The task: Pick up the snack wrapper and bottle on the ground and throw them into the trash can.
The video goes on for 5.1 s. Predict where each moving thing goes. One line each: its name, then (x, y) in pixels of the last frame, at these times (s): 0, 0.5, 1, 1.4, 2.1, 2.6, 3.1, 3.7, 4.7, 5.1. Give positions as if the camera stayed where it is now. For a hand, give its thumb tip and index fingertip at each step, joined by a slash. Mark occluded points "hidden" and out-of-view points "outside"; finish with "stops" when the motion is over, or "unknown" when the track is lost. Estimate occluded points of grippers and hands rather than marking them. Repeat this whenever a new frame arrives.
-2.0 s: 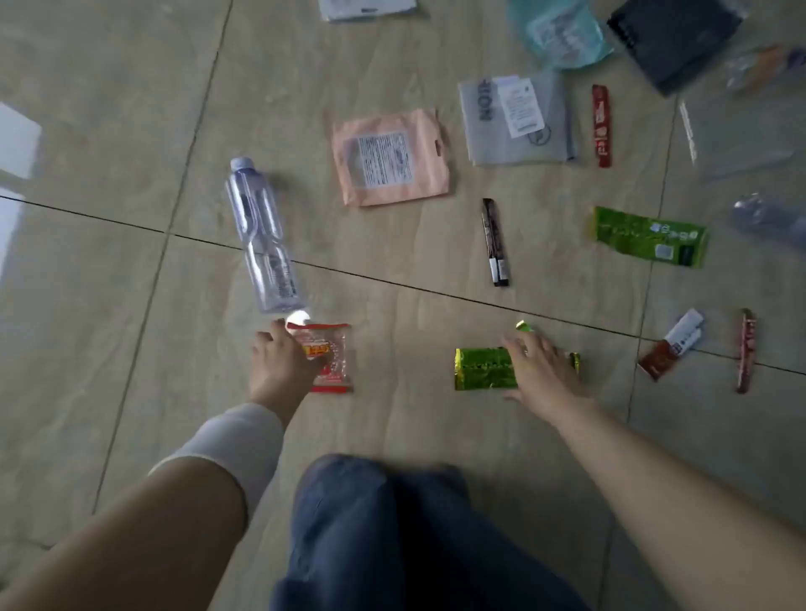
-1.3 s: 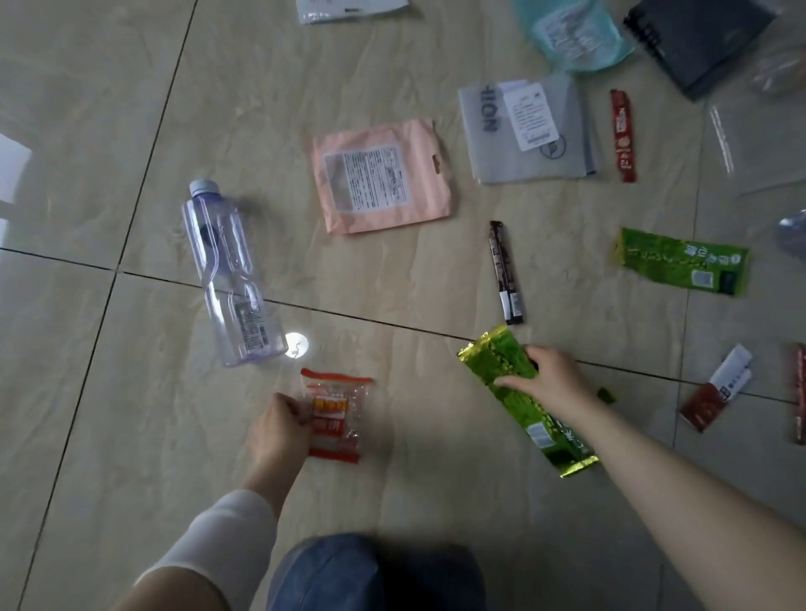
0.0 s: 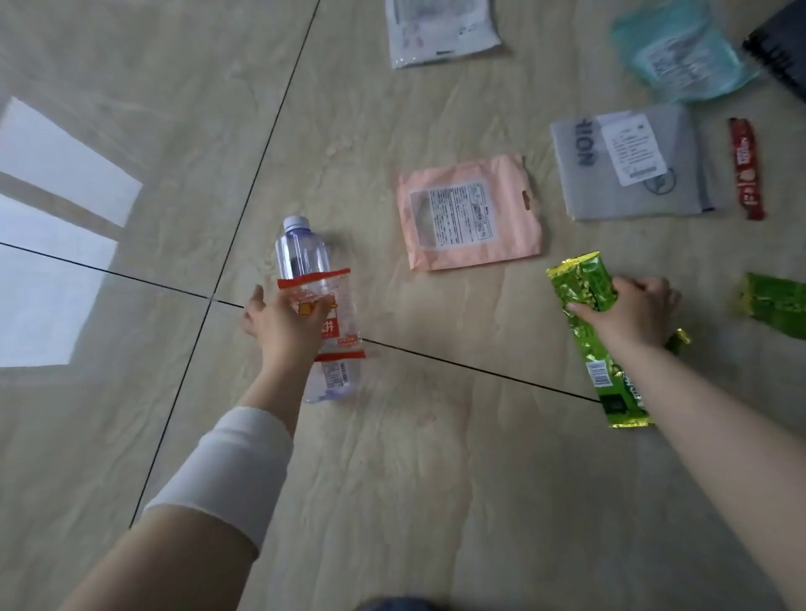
clear and red snack wrapper: (327, 315) (330, 330) (407, 209) (426, 111) (476, 213) (505, 94) outside hidden hidden hidden
green foil wrapper: (602, 343) (603, 359) outside outside (659, 187) (683, 180) outside hidden hidden outside
clear bottle with white cap: (312, 310) (301, 323) (374, 187) (419, 116) (470, 212) (469, 212) outside hidden hidden outside
pink pouch: (467, 213) (467, 213) (467, 213) (467, 213) (467, 213) (473, 222) outside hidden hidden outside
frosted bag with lettering and label: (630, 163) (630, 163) (630, 163) (630, 163) (630, 163) (617, 170) outside hidden outside outside
left hand: (325, 297)/(300, 292) (332, 318)/(304, 319) (425, 220)/(373, 195) (448, 133)/(397, 111) (474, 237)/(476, 196) (462, 249)/(455, 202) outside unknown
right hand: (568, 304)/(602, 292) (569, 316)/(588, 321) outside (797, 139)/outside (634, 162)/(663, 172) (665, 159)/(716, 136) outside unknown

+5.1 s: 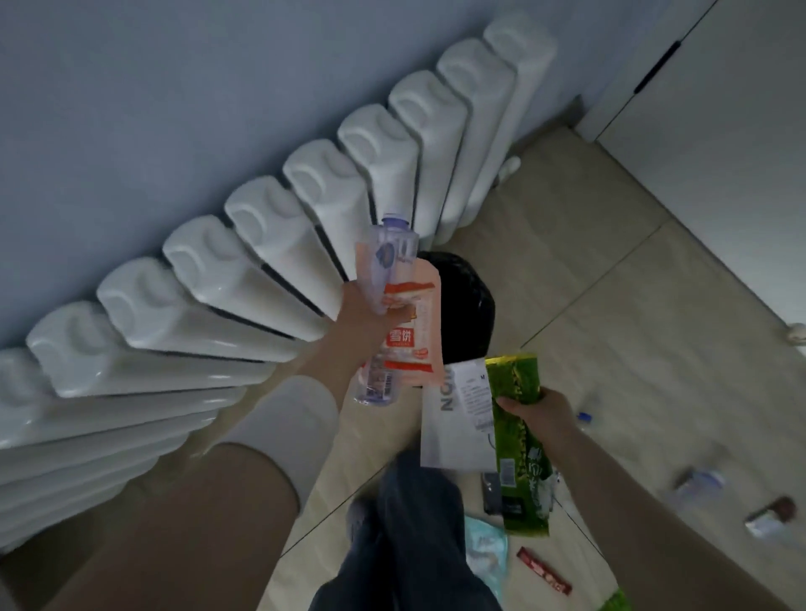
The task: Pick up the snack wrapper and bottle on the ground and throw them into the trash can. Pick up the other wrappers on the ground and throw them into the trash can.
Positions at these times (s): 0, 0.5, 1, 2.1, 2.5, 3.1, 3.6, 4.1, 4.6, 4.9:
clear and red snack wrapper: (405, 328) (437, 294) (421, 308) (476, 368) hidden hidden hidden hidden hidden hidden
green foil wrapper: (519, 443) (499, 393) (438, 337) hidden hidden hidden hidden hidden hidden hidden
clear bottle with white cap: (384, 310) (432, 265) hidden hidden hidden hidden hidden hidden hidden hidden
pink pouch: (409, 317) (440, 248) hidden hidden hidden hidden hidden hidden hidden hidden
frosted bag with lettering and label: (458, 415) (456, 350) (417, 341) hidden hidden hidden hidden hidden hidden hidden
teal pouch: (485, 554) (485, 554) (485, 554) (485, 554) (485, 554) (485, 554) (485, 554) (470, 545) (495, 556) (518, 510)
left hand: (409, 309)/(382, 294) (447, 282)/(425, 261) (426, 317)/(406, 277) (485, 511)/(515, 497) outside outside (444, 606)/(471, 591) (472, 542)/(483, 510) (498, 540)/(491, 526) (516, 503)/(504, 488)
right hand: (494, 402)/(505, 400) (485, 350)/(491, 358) (443, 319)/(451, 338) (519, 597)/(553, 584) outside outside outside outside outside outside

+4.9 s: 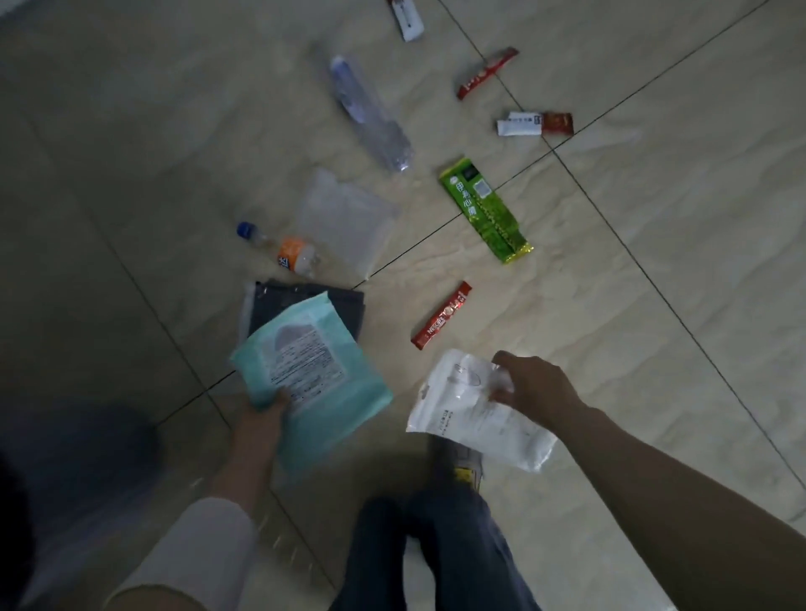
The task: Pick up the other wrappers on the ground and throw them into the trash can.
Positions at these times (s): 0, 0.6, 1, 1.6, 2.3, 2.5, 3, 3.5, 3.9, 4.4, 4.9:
white pouch with rabbit print: (479, 411) (453, 348) (445, 344) (468, 326) (504, 242) (477, 241) (534, 210) (519, 188) (524, 172) (516, 114) (264, 225)
teal pouch: (310, 379) (275, 350) (301, 346) (295, 383) (375, 247) (368, 238) (373, 244) (383, 238) (397, 238) (339, 260) (22, 506)
dark gray zip bag: (302, 302) (302, 302) (302, 302) (320, 333) (436, 214) (426, 215) (416, 229) (424, 212) (422, 200) (368, 216) (24, 473)
green foil wrapper: (485, 210) (485, 210) (485, 210) (485, 210) (485, 210) (485, 210) (518, 146) (493, 127) (499, 102) (468, 3) (75, 97)
clear plastic bag: (345, 222) (345, 222) (345, 222) (345, 222) (345, 222) (345, 222) (345, 222) (345, 222) (324, 204) (210, 191) outside
left hand: (288, 390)/(284, 391) (262, 356)/(257, 360) (286, 350)/(272, 380) (290, 382)/(283, 385) (369, 238)/(358, 234) (362, 238)/(357, 226) (361, 232)/(350, 236) (369, 235)/(331, 264) (380, 231)/(372, 239) (299, 249)/(280, 245) outside
right hand: (487, 391)/(493, 363) (437, 327)/(431, 309) (438, 322)/(433, 307) (463, 300)/(471, 288) (499, 215)/(518, 220) (478, 215)/(498, 210) (534, 187)/(547, 179) (512, 166)/(524, 157) (519, 144)/(532, 140) (517, 55)/(531, 52) (197, 171)/(220, 150)

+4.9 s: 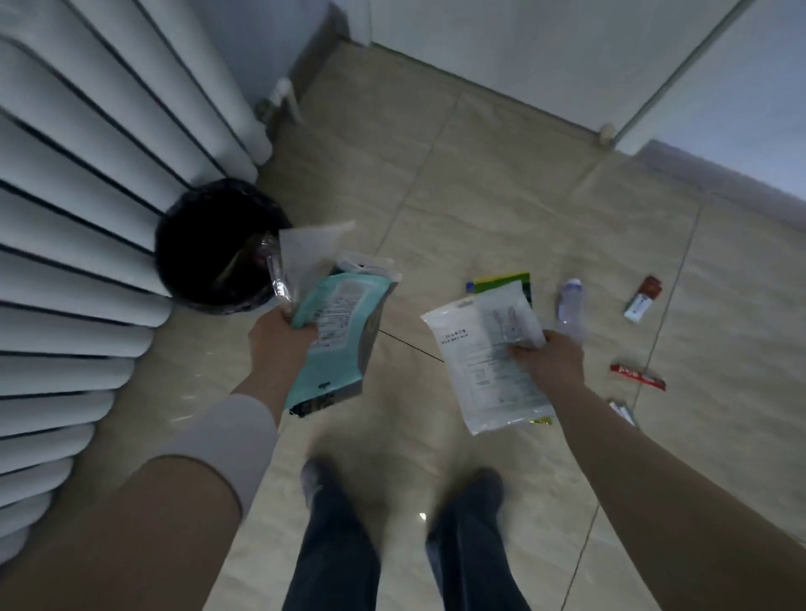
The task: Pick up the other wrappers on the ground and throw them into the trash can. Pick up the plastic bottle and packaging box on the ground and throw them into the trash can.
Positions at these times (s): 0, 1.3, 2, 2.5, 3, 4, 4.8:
white pouch with rabbit print: (490, 357) (230, 242) (241, 260) stops
teal pouch: (340, 338) (168, 205) (237, 241) stops
dark gray zip bag: (365, 343) (175, 208) (226, 233) (226, 233) (226, 233) hidden hidden
green foil wrapper: (504, 283) (160, 236) hidden hidden hidden hidden hidden
clear plastic bag: (309, 256) (122, 122) hidden hidden hidden hidden hidden
small orange-label bottle with blue cap: (470, 287) (470, 287) (470, 287) (470, 287) (470, 287) (466, 310) (592, 314)
clear bottle with white cap: (570, 309) (570, 309) (570, 309) (570, 309) (570, 309) (570, 309) (655, 420)
left hand: (316, 324)/(304, 321) (111, 180)/(112, 176) (180, 219)/(176, 192) (259, 248)/(269, 229) (430, 307)/(431, 285) (477, 319)/(451, 308) (603, 326)/(585, 302)
right hand: (507, 349)/(516, 344) (219, 215)/(205, 207) (239, 247)/(231, 226) (362, 276)/(372, 251) (529, 352)/(542, 328) (559, 321)/(598, 320) (638, 417)/(657, 421)

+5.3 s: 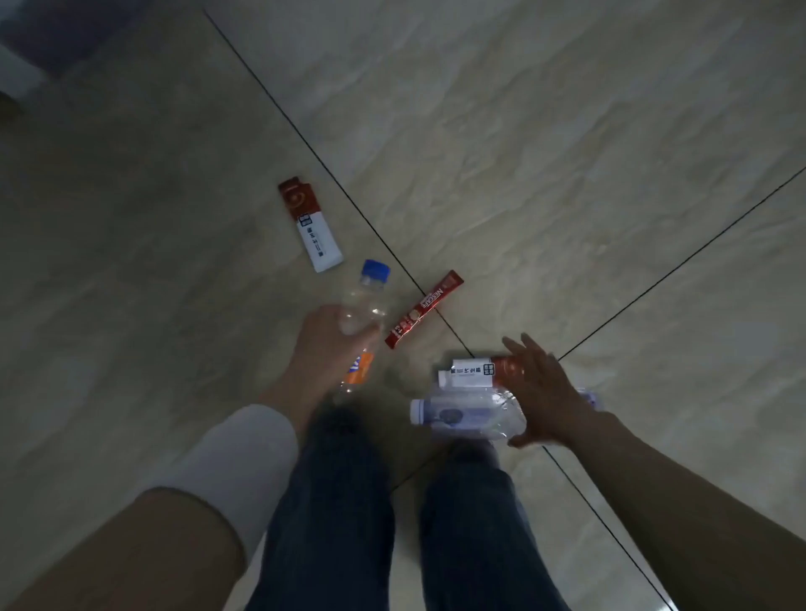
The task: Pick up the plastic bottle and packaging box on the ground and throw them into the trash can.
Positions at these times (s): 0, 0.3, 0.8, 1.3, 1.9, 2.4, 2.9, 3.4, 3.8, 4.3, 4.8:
small orange-label bottle with blue cap: (360, 328) (428, 313) (432, 314) (392, 315) (203, 283) (202, 307) (84, 395) hidden hidden hidden hidden
clear bottle with white cap: (501, 412) (489, 402) (560, 405) (562, 363) (326, 242) (275, 237) (184, 213) outside hidden hidden hidden
red coffee stick sachet: (423, 309) (423, 309) (445, 281) (372, 270) (168, 254) (173, 295) (23, 369) hidden hidden hidden hidden
brown and white packet: (479, 373) (479, 373) (532, 373) (572, 327) (321, 216) hidden hidden hidden hidden hidden hidden
brown and white packet: (310, 224) (310, 224) (310, 224) (310, 224) (310, 224) (310, 224) (198, 161) outside outside outside outside
left hand: (379, 323)/(360, 324) (441, 314)/(431, 321) (448, 326)/(421, 293) (410, 296)/(390, 308) (209, 255)/(206, 276) (199, 286)/(204, 294) (60, 356)/(70, 382) unknown
right hand: (501, 439)/(493, 357) (496, 435)/(478, 371) (575, 446)/(567, 390) (556, 410)/(586, 367) (301, 265)/(340, 237) (271, 266)/(305, 222) (221, 265)/(225, 177) outside unknown

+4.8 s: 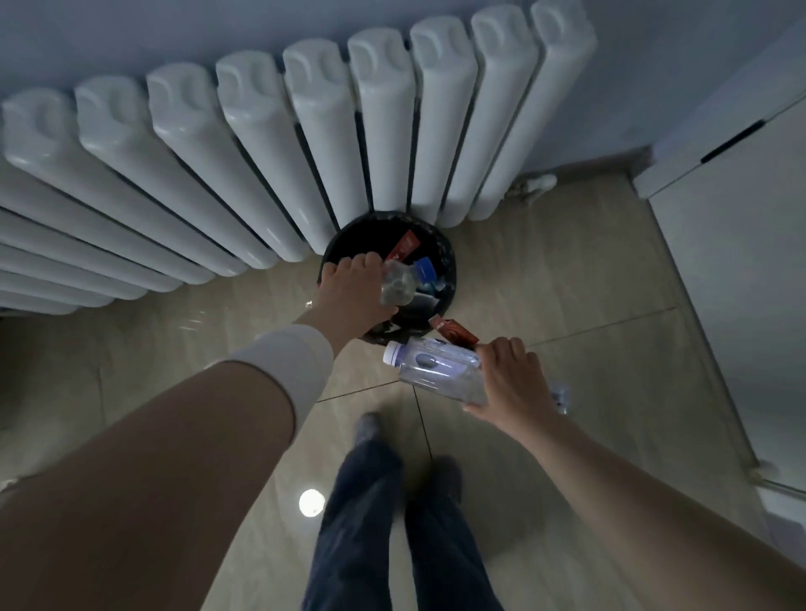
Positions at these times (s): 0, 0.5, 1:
small orange-label bottle with blue cap: (397, 283) (383, 253) (372, 253)
clear bottle with white cap: (471, 377) (412, 299) (387, 302)
red coffee stick sachet: (403, 248) (389, 231) hidden
brown and white packet: (453, 331) (399, 283) hidden
left hand: (394, 303)/(372, 266) (387, 266)/(366, 242) (375, 278)/(363, 244)
right hand: (458, 401)/(479, 350) (411, 325)/(412, 278) (404, 324)/(404, 272)

